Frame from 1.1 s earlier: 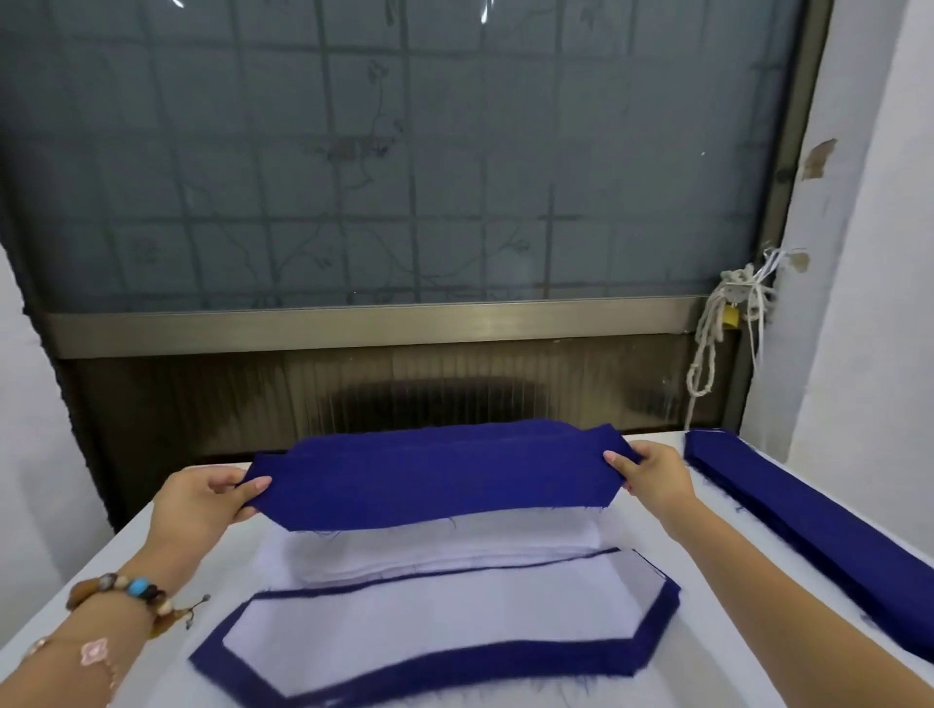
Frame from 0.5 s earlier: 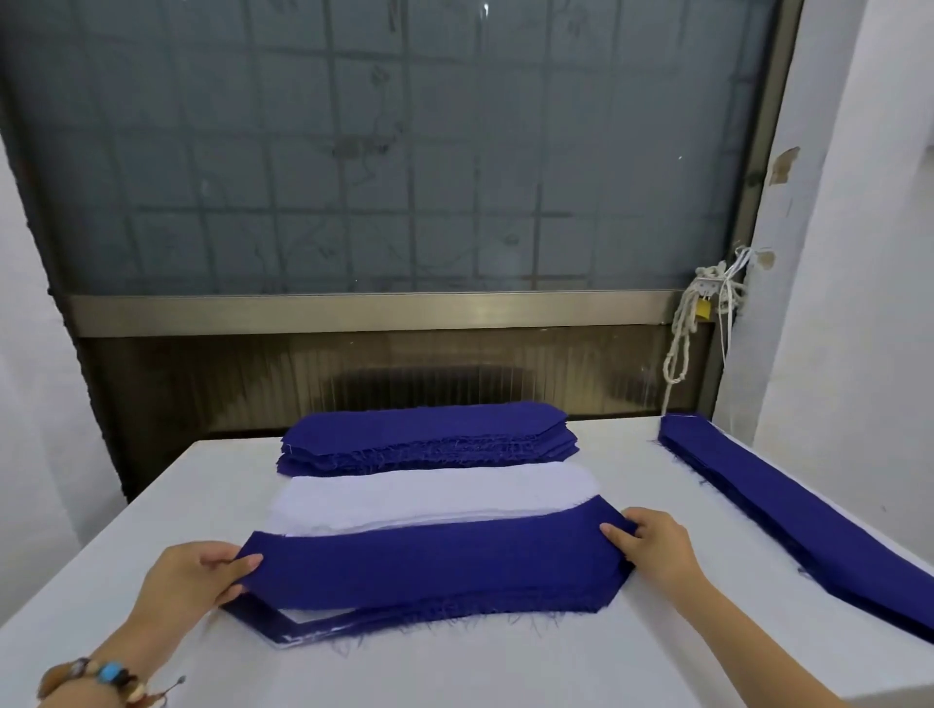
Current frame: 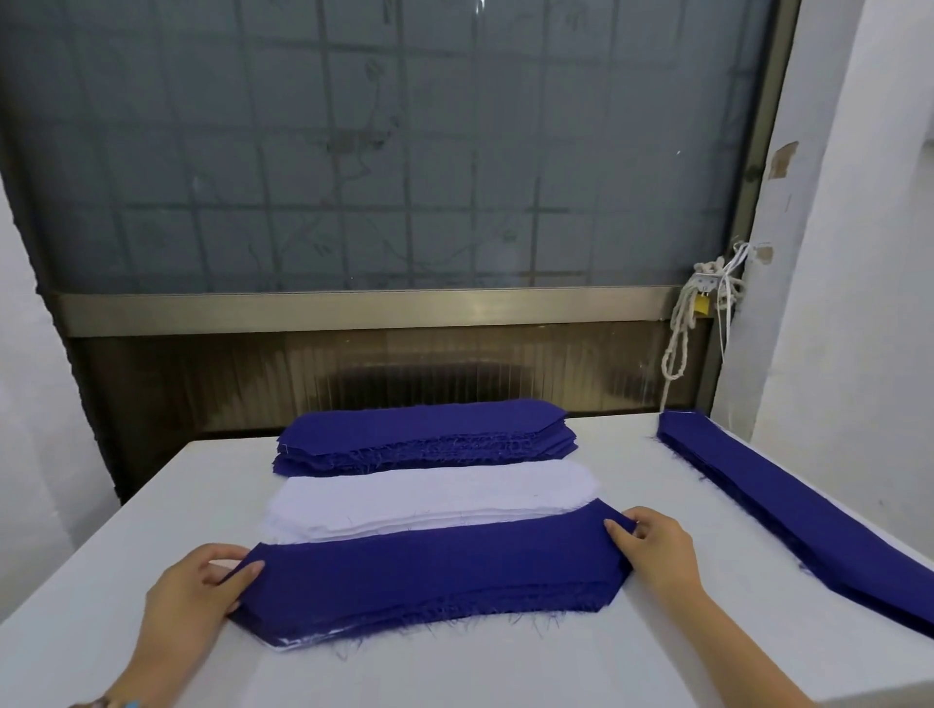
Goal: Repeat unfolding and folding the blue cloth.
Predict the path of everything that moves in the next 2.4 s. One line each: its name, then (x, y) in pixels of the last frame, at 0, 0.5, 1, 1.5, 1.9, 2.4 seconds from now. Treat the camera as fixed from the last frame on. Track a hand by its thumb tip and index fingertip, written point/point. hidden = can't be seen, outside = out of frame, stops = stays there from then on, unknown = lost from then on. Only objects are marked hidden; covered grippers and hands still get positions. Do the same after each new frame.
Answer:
left hand: (260, 564)/(251, 564) (245, 575)/(247, 563) (243, 562)/(253, 541) (402, 569)/(407, 522) (304, 576)/(303, 526) (278, 600)/(293, 561)
right hand: (609, 523)/(612, 534) (616, 531)/(618, 516) (610, 519)/(599, 513) (537, 548)/(518, 536) (605, 559)/(582, 539) (645, 528)/(620, 520)

